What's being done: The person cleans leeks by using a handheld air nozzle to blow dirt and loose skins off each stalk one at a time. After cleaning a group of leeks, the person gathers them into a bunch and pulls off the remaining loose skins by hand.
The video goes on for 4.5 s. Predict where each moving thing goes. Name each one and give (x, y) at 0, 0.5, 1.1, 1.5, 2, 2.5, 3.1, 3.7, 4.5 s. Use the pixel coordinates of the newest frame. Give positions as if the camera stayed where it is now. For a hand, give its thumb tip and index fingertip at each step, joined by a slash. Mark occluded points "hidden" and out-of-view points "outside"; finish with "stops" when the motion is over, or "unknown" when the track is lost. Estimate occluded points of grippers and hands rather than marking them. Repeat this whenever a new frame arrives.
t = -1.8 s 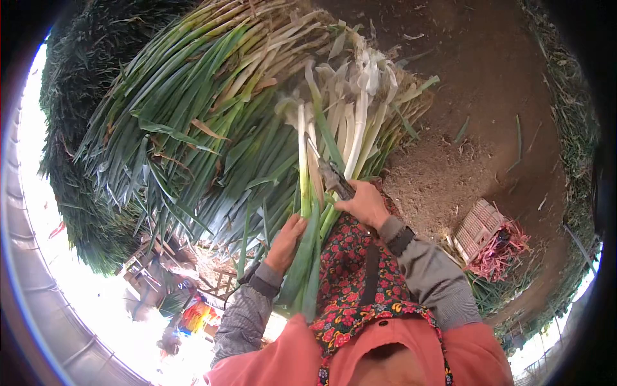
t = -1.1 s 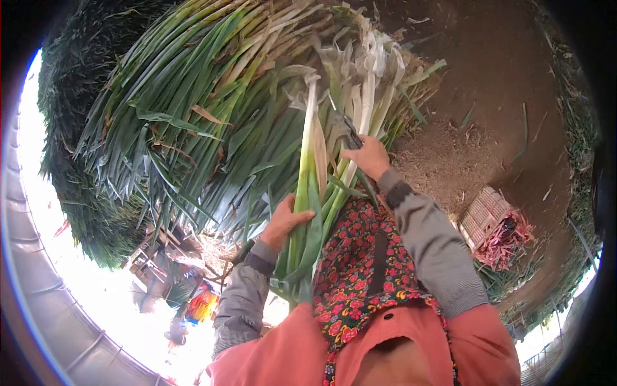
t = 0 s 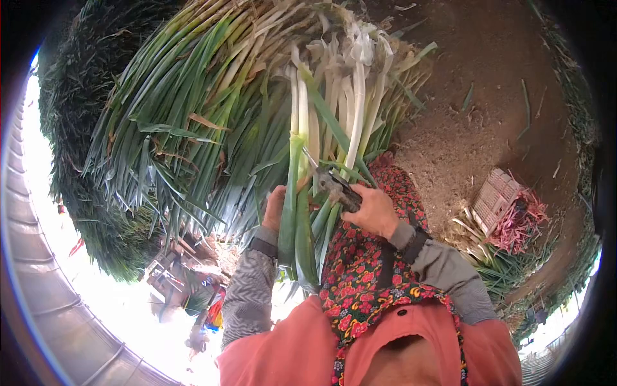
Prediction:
air nozzle gun: (334, 185) (353, 110) (374, 223) (367, 180) (358, 182) (398, 169) (373, 135) (345, 138) (349, 139)
pair of leeks: (299, 164) (300, 199) (324, 211) (323, 206) (307, 206) (276, 151) (352, 157) (347, 167) (347, 167)
thick leek: hidden hidden hidden hidden hidden hidden hidden (217, 34) (236, 72)
left hand: (287, 184)/(306, 183) (288, 219)/(306, 228) (279, 222)/(312, 217) (280, 221)/(268, 214) (312, 238)/(312, 222) (299, 208)/(286, 166) (355, 185)/(342, 157) (226, 63)/(202, 37) (233, 90)/(227, 75)
right hand: (346, 214)/(349, 191) (352, 135)/(358, 126) (384, 256)/(387, 228) (372, 212)/(380, 191) (364, 214)/(373, 199) (394, 201)/(403, 184) (374, 167)/(380, 153) (351, 168)/(358, 151) (351, 168)/(360, 150)

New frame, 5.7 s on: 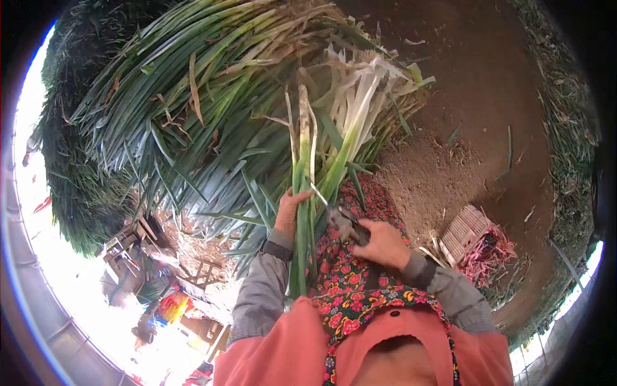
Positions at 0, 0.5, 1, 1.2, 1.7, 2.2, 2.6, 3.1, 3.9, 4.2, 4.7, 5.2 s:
air nozzle gun: (342, 220) (333, 183) (318, 150) (317, 130) (316, 158) (340, 194) (329, 189) (318, 177) (343, 185) (339, 182) (339, 145) (357, 167)
thick leek: (304, 179) (300, 183) (298, 183) (296, 183) (285, 183) (275, 170) (275, 170) (275, 170) (275, 170) (275, 170) (277, 164) (313, 181)
thin leek: (313, 169) (314, 180) (305, 173) (305, 173) (305, 173) (304, 171) (293, 176) (286, 198) (104, 332) hidden hidden hidden
left hand: (306, 192)/(309, 191) (289, 184)/(306, 189) (283, 186)/(303, 189) (279, 196)/(295, 199) (243, 191)/(243, 191) (311, 179)/(301, 171) (302, 184)/(305, 185) (293, 210)/(299, 214) (156, 309)/(142, 295) (75, 291)/(64, 287) (287, 178)/(273, 169) (316, 210)/(311, 184)
right hand: (354, 250)/(358, 224) (339, 206)/(347, 188) (326, 176)/(333, 161) (320, 151)/(329, 141) (324, 181)/(332, 168) (347, 221)/(355, 196) (337, 210)/(346, 196) (328, 197)/(338, 186) (349, 211)/(354, 187) (345, 211)/(353, 180) (339, 173)/(348, 156) (358, 186)/(366, 169)

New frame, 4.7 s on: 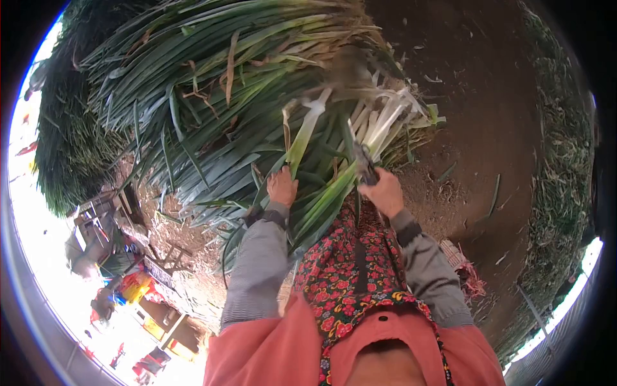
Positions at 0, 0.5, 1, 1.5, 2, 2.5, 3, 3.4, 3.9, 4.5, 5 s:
air nozzle gun: (363, 162) (374, 186) (370, 197) (377, 160) (367, 215) (361, 188) (352, 161) (355, 178) (389, 205) (373, 143) (366, 173)
thick leek: (291, 166) (343, 191) (331, 165) stops
leek with dry leaf: hidden hidden hidden (305, 102) (329, 166) (324, 191) (311, 201) (309, 205) (345, 184) (346, 176) (346, 176)
left hand: (297, 181)/(285, 169) (339, 220)/(337, 194) (312, 147)/(314, 143) (302, 104)/(300, 92) (330, 184)/(316, 165) (323, 208)/(311, 199) (312, 220)/(299, 213) (307, 226)/(302, 219) (339, 200)/(332, 186) (267, 40)/(275, 23) (270, 46)/(286, 29)
right hand: (359, 188)/(368, 174) (372, 204)/(381, 190) (370, 222)/(377, 203) (373, 179)/(378, 168) (371, 238)/(376, 217) (361, 213)/(365, 203) (350, 185)/(357, 179) (354, 203)/(362, 194) (382, 233)/(394, 216) (370, 167)/(377, 156) (364, 196)/(372, 181)

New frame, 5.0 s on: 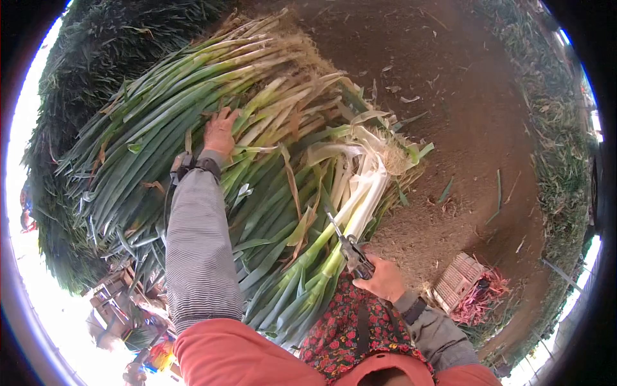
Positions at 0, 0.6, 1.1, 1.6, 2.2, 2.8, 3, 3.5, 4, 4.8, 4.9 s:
air nozzle gun: (354, 257) (340, 239) (361, 249) (377, 278) (349, 302) (337, 239) (336, 275) (332, 261) (345, 235) (348, 268) (358, 254)
long leek: (239, 120) (262, 100) (257, 119) (293, 171) (313, 250) (307, 263) (300, 262) (293, 275) (314, 300) (264, 259) (267, 260)
slender leek: hidden hidden hidden hidden (332, 253) (326, 267) (316, 268) stops
left hand: (225, 136)/(236, 111) (261, 112)/(252, 92) (248, 134)/(241, 109) (289, 186)/(274, 172) (316, 263)/(300, 243) (303, 274)/(291, 247) (302, 269)/(292, 249) (293, 280)/(280, 275) (308, 301)/(310, 301) (276, 259)/(273, 244) (299, 251)/(293, 241)
right hand: (356, 282)/(363, 262) (341, 268)/(348, 242) (364, 276)/(371, 252) (378, 303)/(388, 279) (357, 327)/(360, 304) (341, 271)/(348, 254) (344, 303)/(349, 284) (337, 286)/(344, 267) (346, 262)/(354, 247) (351, 291)/(360, 271) (356, 280)/(367, 261)

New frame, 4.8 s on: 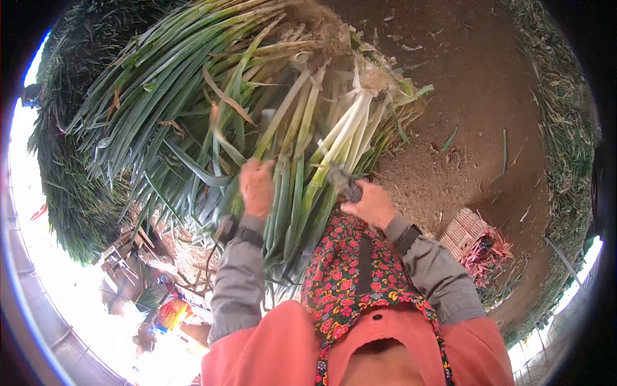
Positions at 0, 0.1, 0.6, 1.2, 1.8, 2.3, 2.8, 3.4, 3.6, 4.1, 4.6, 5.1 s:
air nozzle gun: (343, 183) (352, 168) (338, 204) (345, 164) (350, 170) (345, 146) (349, 150) (347, 183) (335, 183) (342, 221) (339, 201) (342, 156)
slender leek: (299, 156) (299, 156) (307, 163) (308, 170) (310, 178) (311, 185) (311, 181) (303, 177) (303, 177) hidden hidden hidden
white-stemmed leek: (284, 152) (284, 152) (284, 152) (284, 152) (284, 152) (284, 152) (284, 152) (284, 152) (286, 162) (299, 176) (304, 177) (300, 187)
left hand: (272, 174)/(270, 159) (296, 171)/(291, 161) (309, 178)/(297, 167) (305, 182)/(298, 180) (309, 196)/(301, 193) (310, 207)/(302, 206) (305, 192)/(302, 194) (285, 170)/(279, 160) (292, 177)/(278, 165) (309, 189)/(291, 182) (307, 187)/(295, 184) (304, 200)/(292, 201)
right hand: (346, 206)/(356, 188) (350, 193)/(362, 177) (347, 226)/(355, 206) (343, 198)/(353, 180) (351, 189)/(360, 177) (346, 169)/(354, 160) (349, 174)/(360, 165) (345, 204)/(354, 182) (340, 212)/(346, 193) (347, 247)/(353, 225) (346, 226)/(353, 205) (343, 182)/(351, 167)

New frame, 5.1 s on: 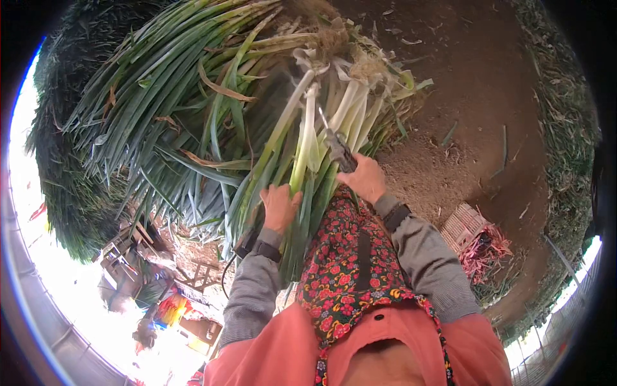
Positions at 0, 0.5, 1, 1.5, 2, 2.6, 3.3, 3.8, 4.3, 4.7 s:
air nozzle gun: (339, 151) (338, 150) (338, 148) (339, 179) (387, 182) (384, 132) (382, 173) (435, 234) hidden hidden
long leek: (264, 159) (264, 159) (267, 148) (267, 141) (316, 157) (318, 146) (337, 160) (313, 171) stops
white-stemmed leek: (296, 181) (300, 197) (275, 164) (269, 154) (323, 169) (332, 160) (348, 173) (322, 183) stops
left hand: (300, 195)/(288, 196) (303, 216)/(296, 209) (279, 175)/(274, 161) (276, 164)/(269, 159) (322, 187)/(308, 171) (326, 157)/(297, 127) (349, 185)/(336, 158) (281, 238)/(274, 225) (270, 327)/(264, 320) (204, 330)/(198, 325)
right hand: (340, 176)/(348, 161) (339, 175)/(348, 165) (338, 173)/(348, 160) (345, 206)/(353, 183) (376, 211)/(385, 193) (375, 155)/(383, 147) (378, 195)/(390, 181) (420, 251)/(434, 245) (425, 304)/(426, 308) (454, 265)/(457, 266)

